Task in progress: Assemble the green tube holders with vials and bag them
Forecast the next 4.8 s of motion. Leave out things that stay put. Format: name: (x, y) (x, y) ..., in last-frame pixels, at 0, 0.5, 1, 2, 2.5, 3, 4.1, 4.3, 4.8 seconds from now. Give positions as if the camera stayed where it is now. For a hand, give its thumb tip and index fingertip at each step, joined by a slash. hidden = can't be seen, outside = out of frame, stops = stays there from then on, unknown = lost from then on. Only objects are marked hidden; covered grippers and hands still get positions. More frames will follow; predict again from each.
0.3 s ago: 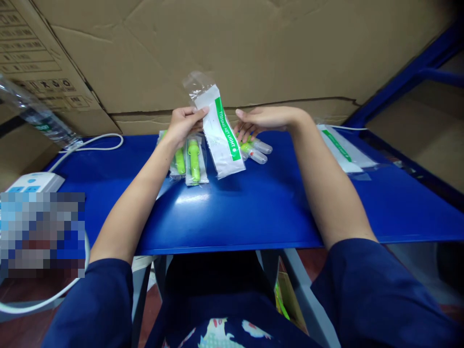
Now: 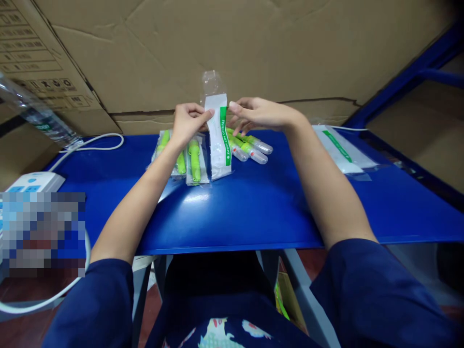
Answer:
clear bag with white and green card: (218, 133) (225, 139) (222, 136) (202, 159) (196, 154) (198, 153) (198, 162) (200, 165) (201, 165)
green tube holder with vial: (236, 149) (236, 149) (236, 149) (236, 149) (226, 148) (248, 131) stops
left hand: (218, 108)/(207, 117) (235, 111)/(227, 109) (224, 111)/(207, 103) (216, 140)/(207, 125) (210, 139)/(204, 126) (204, 132)/(203, 128) (212, 138)/(213, 130) (218, 141)/(219, 133) (218, 143)/(219, 137)
right hand: (226, 101)/(225, 118) (227, 97)/(221, 115) (230, 111)/(231, 112) (222, 131)/(232, 133) (223, 154)/(233, 152) (249, 131)/(258, 140) (252, 136)/(254, 136) (250, 134)/(248, 134) (257, 136)/(252, 130)

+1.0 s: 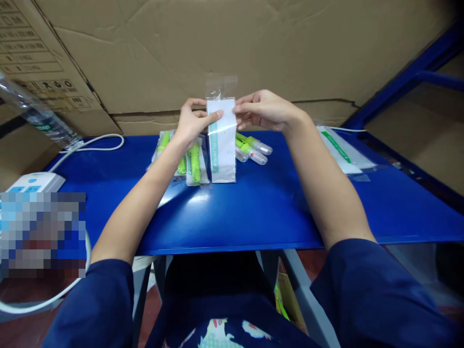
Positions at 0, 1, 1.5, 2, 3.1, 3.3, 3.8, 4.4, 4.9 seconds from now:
clear bag with white and green card: (222, 137) (202, 160) (196, 155) (199, 153) (198, 162) (200, 165) stops
green tube holder with vial: (241, 154) (241, 154) (227, 148) (247, 132) (246, 134) (242, 135) (241, 134) (239, 122) (229, 125)
left hand: (224, 112)/(208, 104) (216, 141)/(208, 126) (210, 140)/(204, 127) (205, 133)/(203, 129) (212, 138)/(213, 131) (218, 142)/(219, 134) (218, 144)/(219, 137) (220, 146)/(220, 142) (222, 145)/(223, 141)
right hand: (230, 113)/(231, 113) (222, 132)/(232, 134) (223, 155)/(233, 153) (249, 132)/(258, 141) (252, 137)/(253, 137) (250, 135)/(248, 135) (257, 137)/(252, 131) (259, 105)/(261, 104) (246, 98)/(253, 97)

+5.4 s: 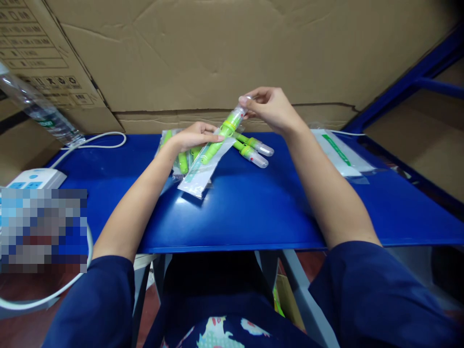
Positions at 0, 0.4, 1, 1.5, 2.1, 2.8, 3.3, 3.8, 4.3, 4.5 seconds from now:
clear bag with white and green card: (206, 164) (204, 157) (206, 157) (204, 154) (207, 154) (200, 158) (208, 150) (210, 156) (212, 160) (213, 161)
green tube holder with vial: (226, 130) (223, 129) (223, 132) (222, 129) (213, 142) (205, 150) (208, 146) (211, 152) (211, 156) (211, 157)
left hand: (227, 143)/(224, 141) (226, 129)/(227, 128) (228, 122)/(226, 118) (221, 132)/(231, 122) (225, 126)/(233, 124) (225, 128)/(231, 127) (222, 119)/(233, 120) (222, 115)/(226, 120) (216, 122)/(214, 118) (210, 108)/(214, 121)
right hand: (232, 102)/(243, 104) (232, 100)/(242, 101) (233, 99)/(242, 103) (235, 96)/(243, 102) (219, 106)/(229, 105) (212, 119)/(226, 118) (219, 101)/(225, 121) (209, 118)/(221, 126) (217, 127)/(220, 120) (220, 127)/(223, 124)

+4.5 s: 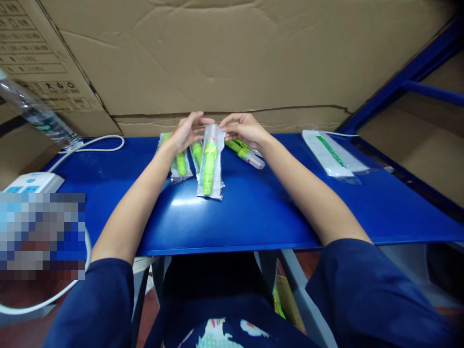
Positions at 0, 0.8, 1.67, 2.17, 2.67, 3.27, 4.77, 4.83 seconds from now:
clear bag with white and green card: (211, 162) (212, 165) (215, 163) (223, 160) (226, 160) (224, 162) (229, 157) (229, 157)
green tube holder with vial: (210, 159) (211, 161) (215, 158) (221, 156) (225, 156) (222, 157) (228, 153) (227, 153)
left hand: (207, 111)/(211, 124) (219, 123)/(216, 134) (221, 114)/(216, 128) (224, 110)/(218, 128) (224, 109)/(221, 129) (224, 116)/(218, 134) (215, 125)/(215, 132) (214, 134)/(213, 133)
right hand: (218, 130)/(221, 126) (210, 123)/(216, 137) (212, 124)/(221, 135) (213, 122)/(226, 132) (216, 119)/(225, 130) (215, 126)/(226, 133) (220, 125)/(231, 127) (220, 124)/(231, 127)

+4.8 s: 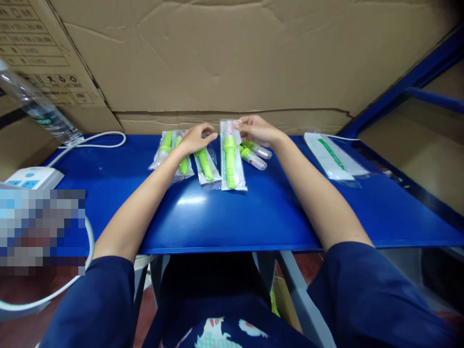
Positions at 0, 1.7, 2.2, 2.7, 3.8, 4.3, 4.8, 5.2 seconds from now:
clear bag with white and green card: (231, 157) (219, 160) stops
green tube holder with vial: (230, 153) (217, 158) stops
clear bag with white and green card: (328, 156) (328, 156) (337, 153) (296, 141) (224, 143) (222, 145) (221, 150) (221, 164)
green tube holder with vial: (246, 154) (246, 154) (246, 154) (246, 154) (246, 154) (246, 156) (257, 141) (268, 127)
left hand: (217, 133)/(216, 133) (204, 149)/(208, 141) (204, 149)/(208, 141) (207, 144)/(209, 141) (218, 119)/(214, 122) (219, 119)/(213, 123) (219, 124)/(214, 131) (223, 136)/(221, 139)
right hand: (224, 124)/(234, 127) (290, 142)/(307, 129) (298, 143)/(296, 136) (275, 120)/(275, 121) (237, 146)/(239, 147) (234, 165)/(242, 160) unknown

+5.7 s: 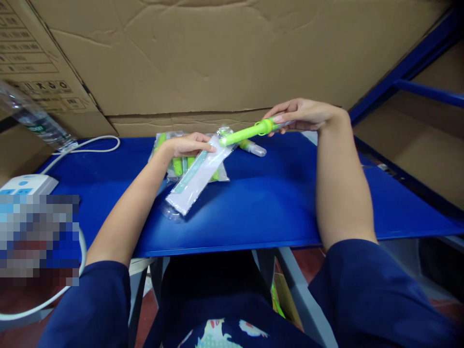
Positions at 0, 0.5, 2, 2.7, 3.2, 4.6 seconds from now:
clear bag with white and green card: (198, 175) (196, 178) (194, 160) (210, 164) (215, 164) (229, 159)
green tube holder with vial: (260, 129) (239, 134) (197, 153) (210, 156) (214, 157) (228, 152)
left hand: (220, 152)/(215, 153) (227, 147)/(213, 153) (216, 124)/(214, 134) (213, 121)/(210, 122) (215, 125)/(212, 122) (228, 117)/(226, 120)
right hand: (270, 123)/(261, 122) (242, 117)/(247, 119) (208, 113)/(214, 126) (209, 123)/(221, 113) (216, 127)/(221, 122) (224, 114)/(230, 126)

